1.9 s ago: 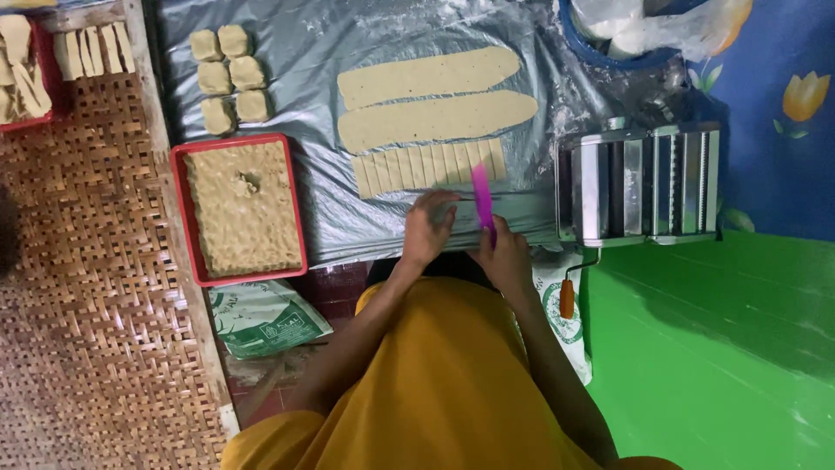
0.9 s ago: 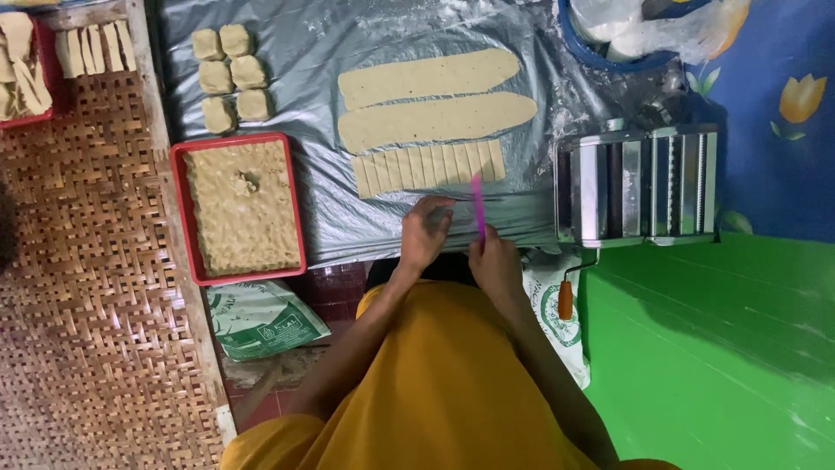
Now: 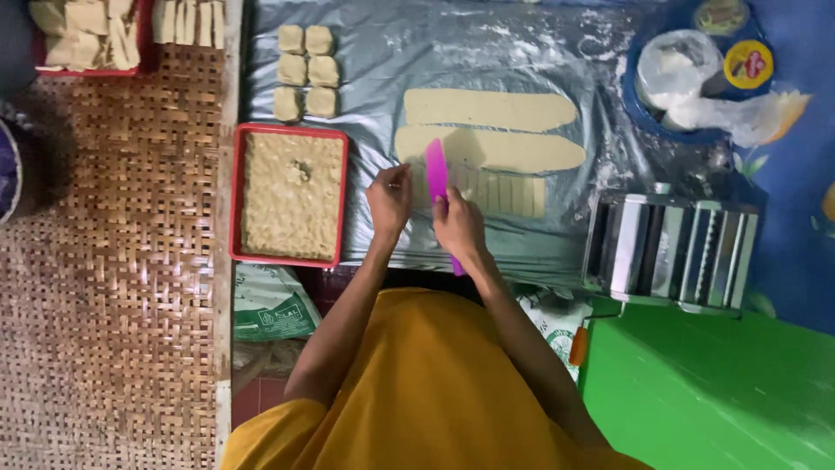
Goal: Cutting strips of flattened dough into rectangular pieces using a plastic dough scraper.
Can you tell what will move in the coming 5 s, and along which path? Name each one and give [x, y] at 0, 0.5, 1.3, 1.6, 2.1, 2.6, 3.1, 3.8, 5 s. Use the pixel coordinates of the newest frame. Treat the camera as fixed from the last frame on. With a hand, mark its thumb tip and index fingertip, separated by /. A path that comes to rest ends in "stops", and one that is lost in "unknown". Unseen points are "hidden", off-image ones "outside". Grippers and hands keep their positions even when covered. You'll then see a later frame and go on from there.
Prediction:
pink plastic dough scraper: [438, 185] [411, 164] [408, 175] [411, 191] [438, 197] [444, 208] [424, 196] [423, 177] [413, 166]
left hand: [408, 174]/[408, 168] [399, 159]/[400, 146] [404, 161]/[405, 145] [402, 158]/[404, 140] [401, 164]/[408, 156] [396, 170]/[399, 168] [284, 176]/[280, 173] [306, 191]/[307, 187] [397, 174]/[402, 158]
right hand: [439, 197]/[443, 200] [411, 179]/[418, 181] [403, 198]/[410, 207] [406, 210]/[415, 216] [439, 208]/[437, 214] [442, 224]/[442, 224] [423, 213]/[426, 212] [420, 191]/[423, 191] [412, 182]/[420, 184]

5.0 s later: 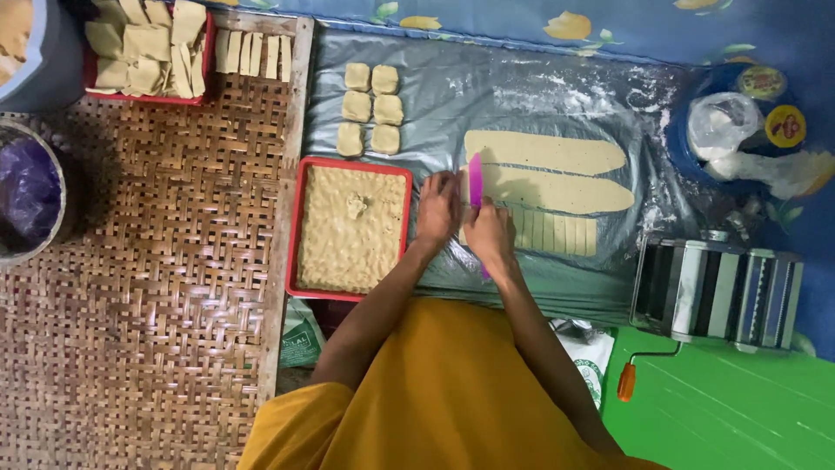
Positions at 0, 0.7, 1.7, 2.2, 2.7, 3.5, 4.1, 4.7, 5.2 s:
pink plastic dough scraper: [475, 192] [475, 191] [476, 199] [478, 221] [476, 199] [486, 192] [485, 191] [484, 204] [486, 225]
left hand: [455, 198]/[460, 183] [457, 198]/[463, 183] [450, 195]/[458, 175] [450, 196]/[460, 173] [450, 198]/[461, 176] [473, 207]/[474, 182] [473, 203]/[474, 181] [468, 203]/[469, 176] [466, 203]/[468, 177]
right hand: [475, 207]/[479, 210] [475, 205]/[477, 210] [474, 219]/[475, 225] [475, 239]/[480, 246] [472, 216]/[475, 224] [484, 205]/[487, 213] [480, 206]/[482, 211] [479, 223]/[484, 231] [485, 242]/[485, 247]

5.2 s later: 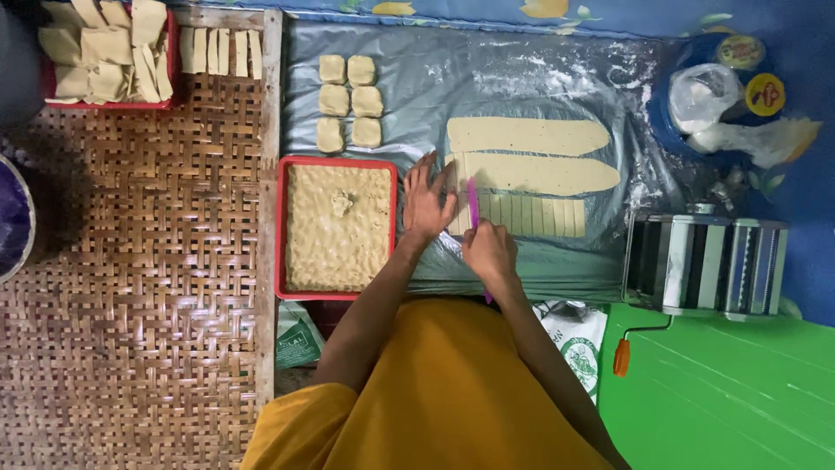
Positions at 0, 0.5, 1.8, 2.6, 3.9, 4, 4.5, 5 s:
pink plastic dough scraper: [474, 214] [469, 189] [480, 181] [479, 182] [479, 188] [478, 183] [491, 185] [488, 184]
right hand: [474, 232]/[475, 236] [463, 197]/[467, 211] [480, 194]/[482, 200] [476, 198]/[479, 204] [478, 205]/[481, 211] [477, 200]/[478, 206] [489, 199]/[490, 203] [489, 200]/[490, 204]

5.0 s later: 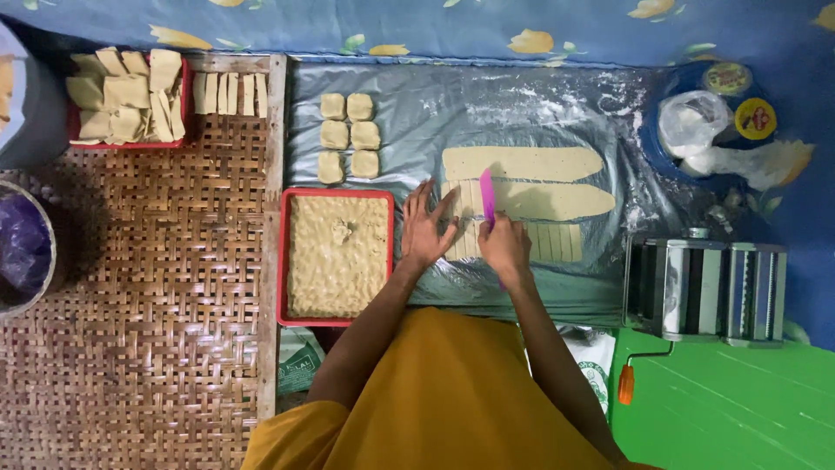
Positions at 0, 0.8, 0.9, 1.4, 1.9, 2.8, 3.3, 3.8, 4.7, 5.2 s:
pink plastic dough scraper: [488, 208] [489, 224] [490, 225] [487, 208] [507, 207] [495, 202] [494, 200] [497, 202] [495, 203] [505, 205]
left hand: [457, 220]/[455, 194] [457, 214]/[453, 189] [457, 210]/[453, 184] [456, 210]/[451, 184] [476, 217]/[475, 193] [491, 219]/[486, 191] [468, 217]/[464, 188] [462, 225]/[455, 200] [468, 227]/[461, 206] [493, 221]/[493, 192]
right hand: [488, 223]/[490, 227] [487, 239]/[492, 245] [489, 243]/[494, 247] [485, 223]/[487, 229] [508, 221]/[506, 224] [490, 221]/[494, 223] [490, 221]/[495, 223] [493, 222]/[495, 225] [490, 224]/[493, 228] [498, 227]/[502, 224]

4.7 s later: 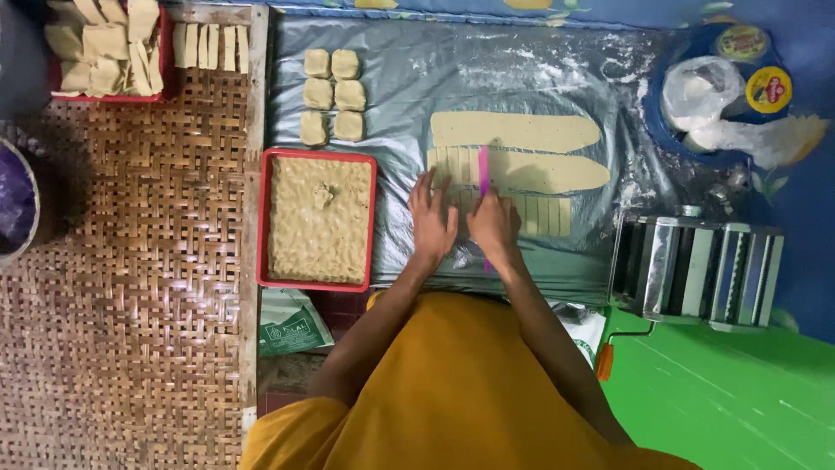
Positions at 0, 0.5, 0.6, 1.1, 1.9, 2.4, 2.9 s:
pink plastic dough scraper: [484, 183] [494, 185] [493, 187] [491, 185] [492, 194] [492, 210] [490, 189]
left hand: [454, 207]/[448, 185] [482, 202]/[483, 170] [482, 204]/[482, 171] [482, 204]/[482, 173] [470, 198]/[468, 171] [479, 206]/[481, 183] [480, 207]/[482, 183]
right hand: [477, 205]/[482, 208] [484, 208]/[490, 205] [485, 204]/[492, 201] [482, 204]/[489, 204] [490, 212]/[492, 222] [486, 223]/[495, 235] [474, 210]/[484, 218]

